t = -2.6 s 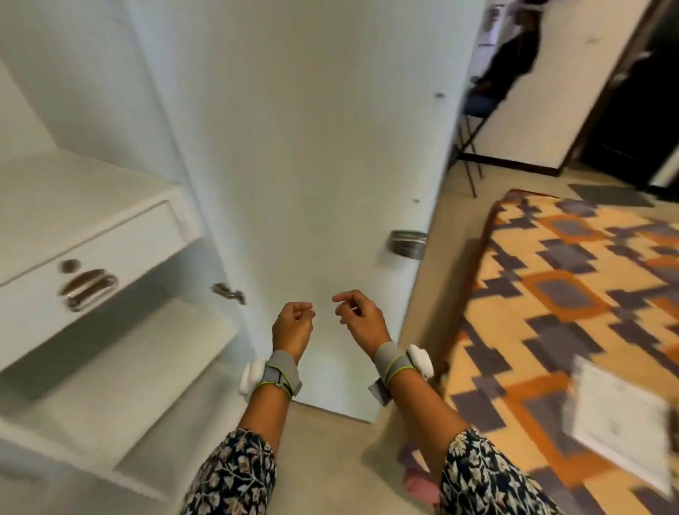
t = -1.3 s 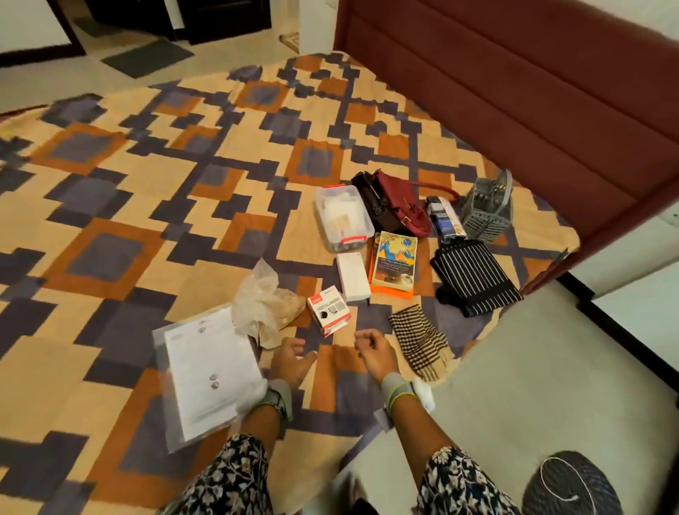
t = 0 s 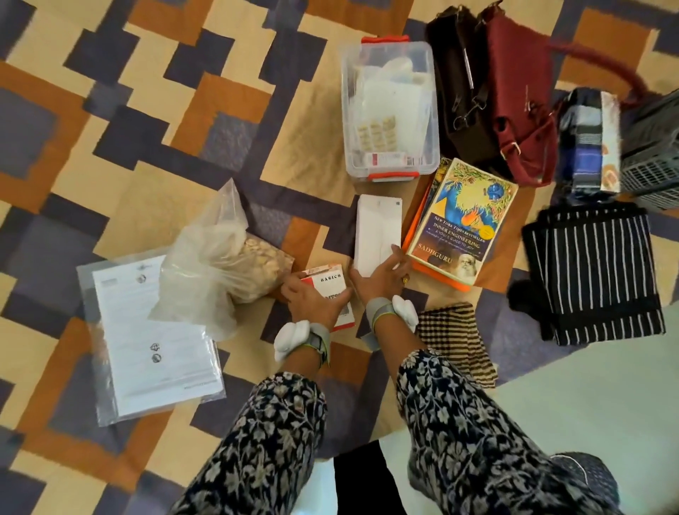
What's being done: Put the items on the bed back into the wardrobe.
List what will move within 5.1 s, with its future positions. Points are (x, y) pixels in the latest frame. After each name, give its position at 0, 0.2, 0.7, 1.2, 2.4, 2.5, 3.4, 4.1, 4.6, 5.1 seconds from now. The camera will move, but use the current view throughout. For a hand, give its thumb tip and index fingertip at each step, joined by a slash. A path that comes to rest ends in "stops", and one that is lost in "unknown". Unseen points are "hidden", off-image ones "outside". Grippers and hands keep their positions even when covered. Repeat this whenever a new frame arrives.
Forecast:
red and white Metal Mesh box: (329, 291) (317, 304) (210, 433) outside hidden hidden hidden hidden hidden hidden
plain white oblong box: (378, 234) (372, 248) (282, 360) outside hidden hidden hidden hidden hidden hidden
left hand: (349, 291)/(300, 277) (345, 317)/(295, 292) (271, 425)/(197, 384) outside unknown
right hand: (349, 266)/(390, 247) (351, 279)/(390, 264) (319, 364)/(332, 352) outside unknown

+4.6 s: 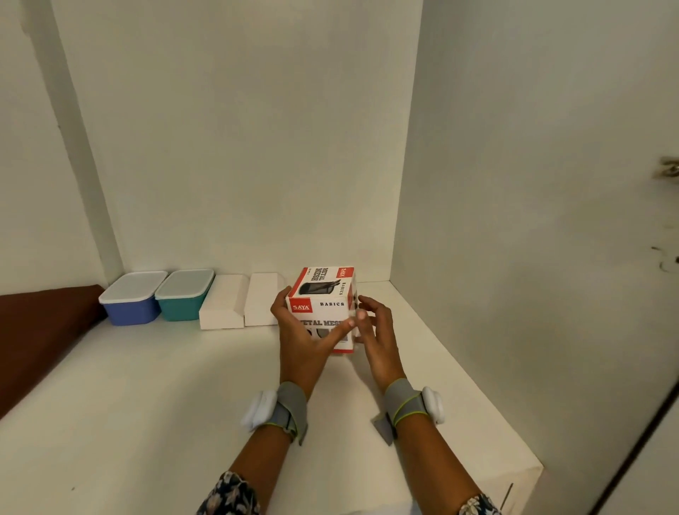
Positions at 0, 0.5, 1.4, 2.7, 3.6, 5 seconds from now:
red and white Metal Mesh box: (323, 305) (385, 284) (373, 280) (371, 279) (369, 274) (340, 274)
plain white oblong box: (323, 311) (310, 304) (310, 304) (319, 316) (304, 293) (305, 295)
left hand: (352, 317)/(300, 283) (371, 292)/(359, 270) (347, 290)/(345, 278) (298, 328)/(279, 320) (299, 321)/(295, 314) (293, 316)/(293, 315)
right hand: (359, 308)/(362, 297) (390, 302)/(405, 284) (381, 293)/(391, 285) (349, 322)/(351, 303) (365, 285)/(388, 273) (347, 298)/(361, 282)

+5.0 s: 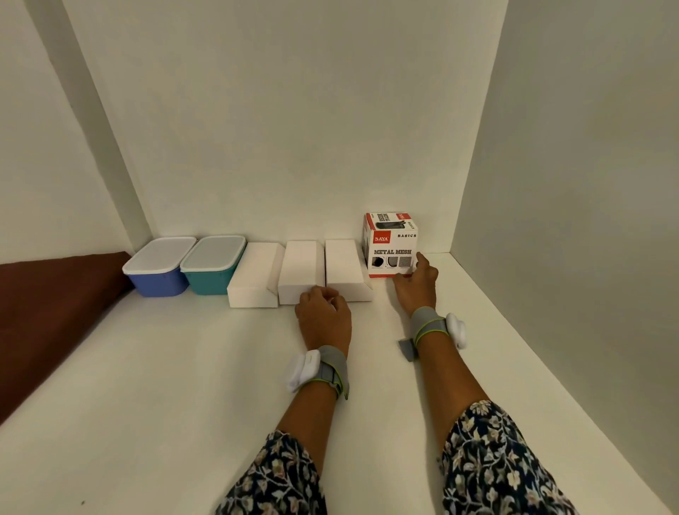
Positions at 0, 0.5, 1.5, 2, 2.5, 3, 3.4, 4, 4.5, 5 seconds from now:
left hand: (333, 297)/(333, 296) (346, 321)/(344, 312) unknown
right hand: (398, 275)/(416, 256) (376, 298)/(373, 292) unknown

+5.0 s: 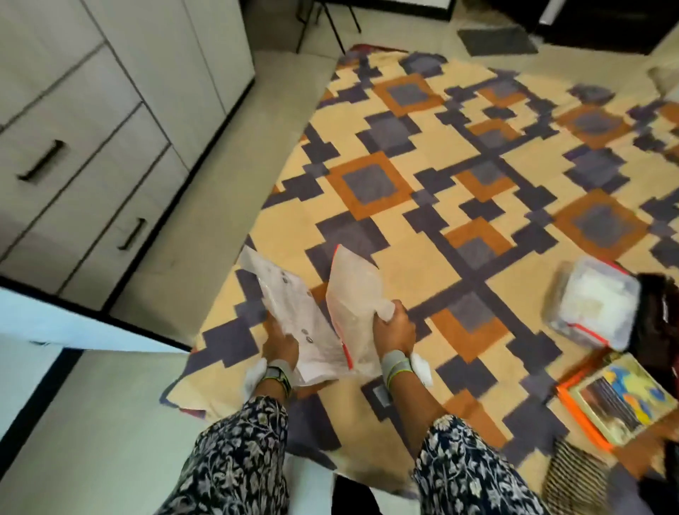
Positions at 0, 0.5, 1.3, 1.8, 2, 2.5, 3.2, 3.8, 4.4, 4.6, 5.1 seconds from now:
printed paper in clear plastic sleeve: (299, 320) outside hidden hidden hidden hidden hidden hidden hidden hidden hidden
translucent zip bag of nuts: (356, 308) (72, 348) hidden hidden hidden hidden hidden hidden hidden hidden hidden
left hand: (273, 333)/(256, 312) outside unknown
right hand: (365, 306)/(370, 303) (29, 353)/(44, 335) unknown

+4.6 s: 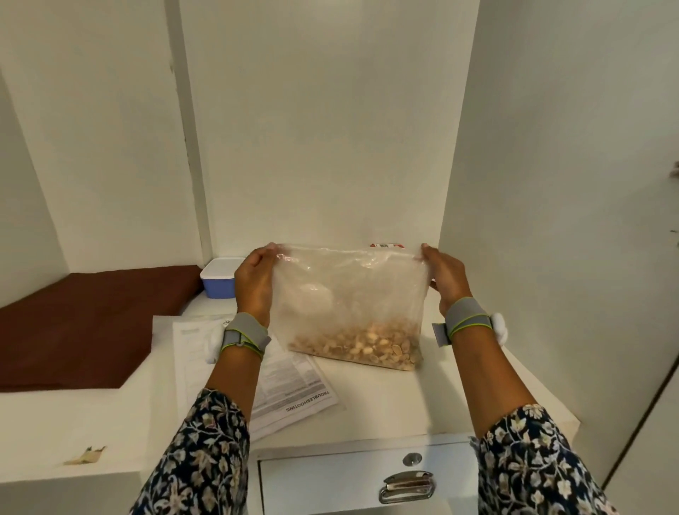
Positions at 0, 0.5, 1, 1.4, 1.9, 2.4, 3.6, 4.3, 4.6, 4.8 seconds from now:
translucent zip bag of nuts: (350, 308) (349, 310) (346, 315) (353, 326) (358, 337) (384, 339) (418, 319) (416, 318) (415, 319) (421, 319)
left hand: (276, 248)/(284, 250) (280, 253)/(273, 254) (280, 269)/(285, 278) (286, 289)/(287, 304) (292, 303)/(280, 320) (327, 328)/(314, 332) (417, 314)/(396, 302) (360, 303)/(353, 310) (359, 298)/(347, 295) (412, 298)/(397, 282)
right hand: (423, 246)/(417, 257) (427, 249)/(423, 258) (398, 282)/(394, 279) (413, 283)/(424, 281) (407, 314)/(419, 312) (430, 311)/(439, 318) (433, 309)/(443, 300) (432, 308)/(448, 303) (430, 310)/(448, 303) (426, 307)/(443, 298)

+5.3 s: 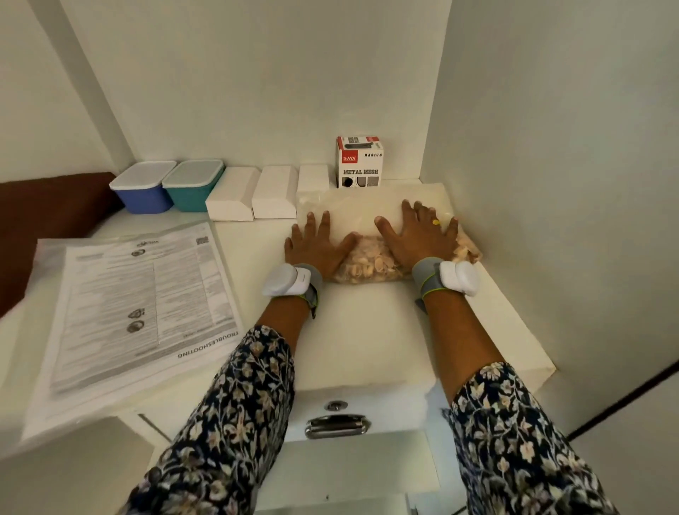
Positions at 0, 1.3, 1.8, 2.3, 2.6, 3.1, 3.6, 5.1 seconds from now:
white drawer with metal handle: (337, 418) (337, 418) (337, 418) (338, 421) (342, 460) outside outside outside
left hand: (352, 235)/(323, 213) (231, 461)/(232, 379) (259, 450)/(229, 378) (247, 443)/(219, 388) (243, 481)/(228, 422) outside outside outside
right hand: (379, 221)/(406, 202) (316, 474)/(313, 443) (306, 486)/(322, 464) (313, 461)/(322, 457) (312, 505)/(321, 507) outside outside (128, 489)/(138, 444)

